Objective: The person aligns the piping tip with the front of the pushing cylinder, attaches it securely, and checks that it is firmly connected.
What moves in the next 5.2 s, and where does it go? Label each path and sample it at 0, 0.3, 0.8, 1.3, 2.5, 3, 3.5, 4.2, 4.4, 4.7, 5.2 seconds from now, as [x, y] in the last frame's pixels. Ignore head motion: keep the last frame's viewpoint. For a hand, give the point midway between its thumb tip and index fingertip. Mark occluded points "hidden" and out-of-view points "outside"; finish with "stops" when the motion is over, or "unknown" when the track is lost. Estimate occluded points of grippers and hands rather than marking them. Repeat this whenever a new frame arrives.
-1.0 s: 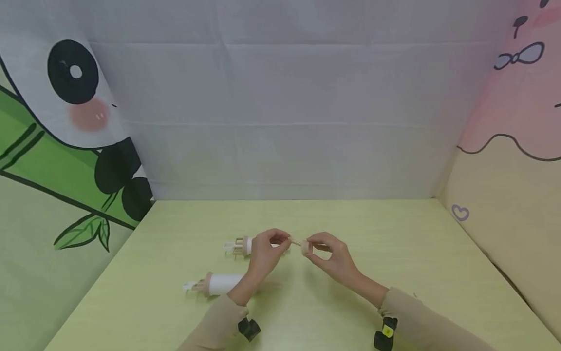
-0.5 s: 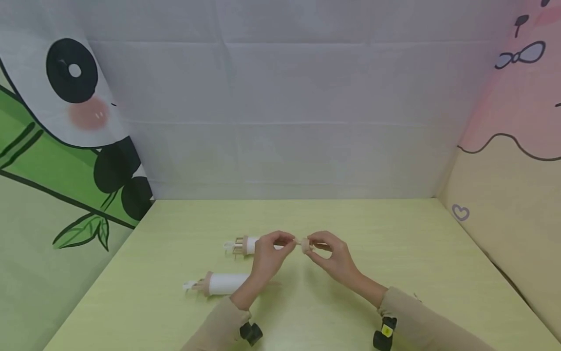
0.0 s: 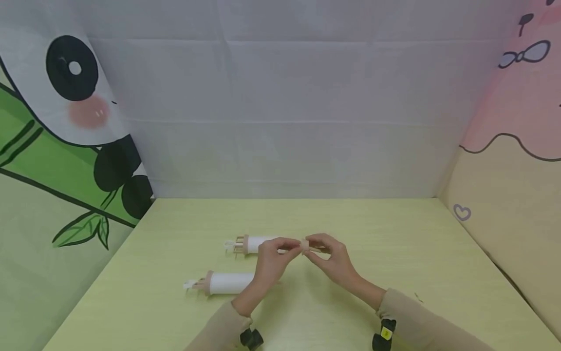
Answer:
white piping cylinder with beige plunger: [256, 244] [256, 244] [256, 244] [256, 244] [256, 244] [256, 244] [263, 245] [264, 244] [265, 242] [270, 242] [288, 249]
long thin beige piping tip: [314, 249] [314, 250] [315, 252] [318, 253] [324, 251] [324, 251] [324, 252] [325, 252] [327, 252] [330, 252] [340, 250]
beige screw-on coupler ring: [304, 246] [304, 248] [303, 250] [306, 250] [312, 248] [312, 249] [312, 250] [313, 250] [314, 250] [318, 249] [328, 248]
left hand: [295, 244] [294, 246] [294, 249] [285, 246] [243, 234] [243, 238] [243, 242] [246, 241] [248, 239] [251, 239] [263, 245]
right hand: [297, 246] [296, 248] [295, 249] [298, 248] [304, 248] [304, 249] [303, 250] [305, 249] [306, 249] [309, 249] [319, 247]

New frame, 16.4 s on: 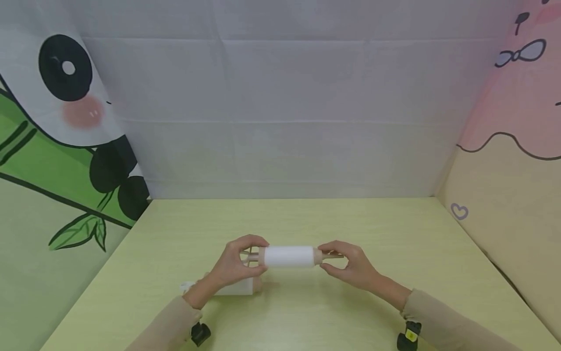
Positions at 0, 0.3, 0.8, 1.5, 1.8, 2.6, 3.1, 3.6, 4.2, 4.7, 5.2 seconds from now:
white piping cylinder with beige plunger: [284, 256] [284, 257] [284, 257] [283, 257] [283, 258] [286, 259] [286, 254] [270, 245] [244, 236] [234, 246] [233, 245]
long thin beige piping tip: [332, 255] [333, 257] [333, 257] [331, 256] [331, 256] [335, 257] [335, 253] [318, 244] [286, 234] [273, 246] [272, 246]
beige screw-on coupler ring: [318, 255] [319, 257] [319, 257] [317, 256] [317, 256] [321, 258] [321, 253] [304, 244] [274, 234] [261, 246] [260, 246]
left hand: [260, 257] [261, 258] [260, 258] [259, 257] [258, 258] [262, 260] [260, 255] [247, 246] [224, 236] [214, 242] [214, 242]

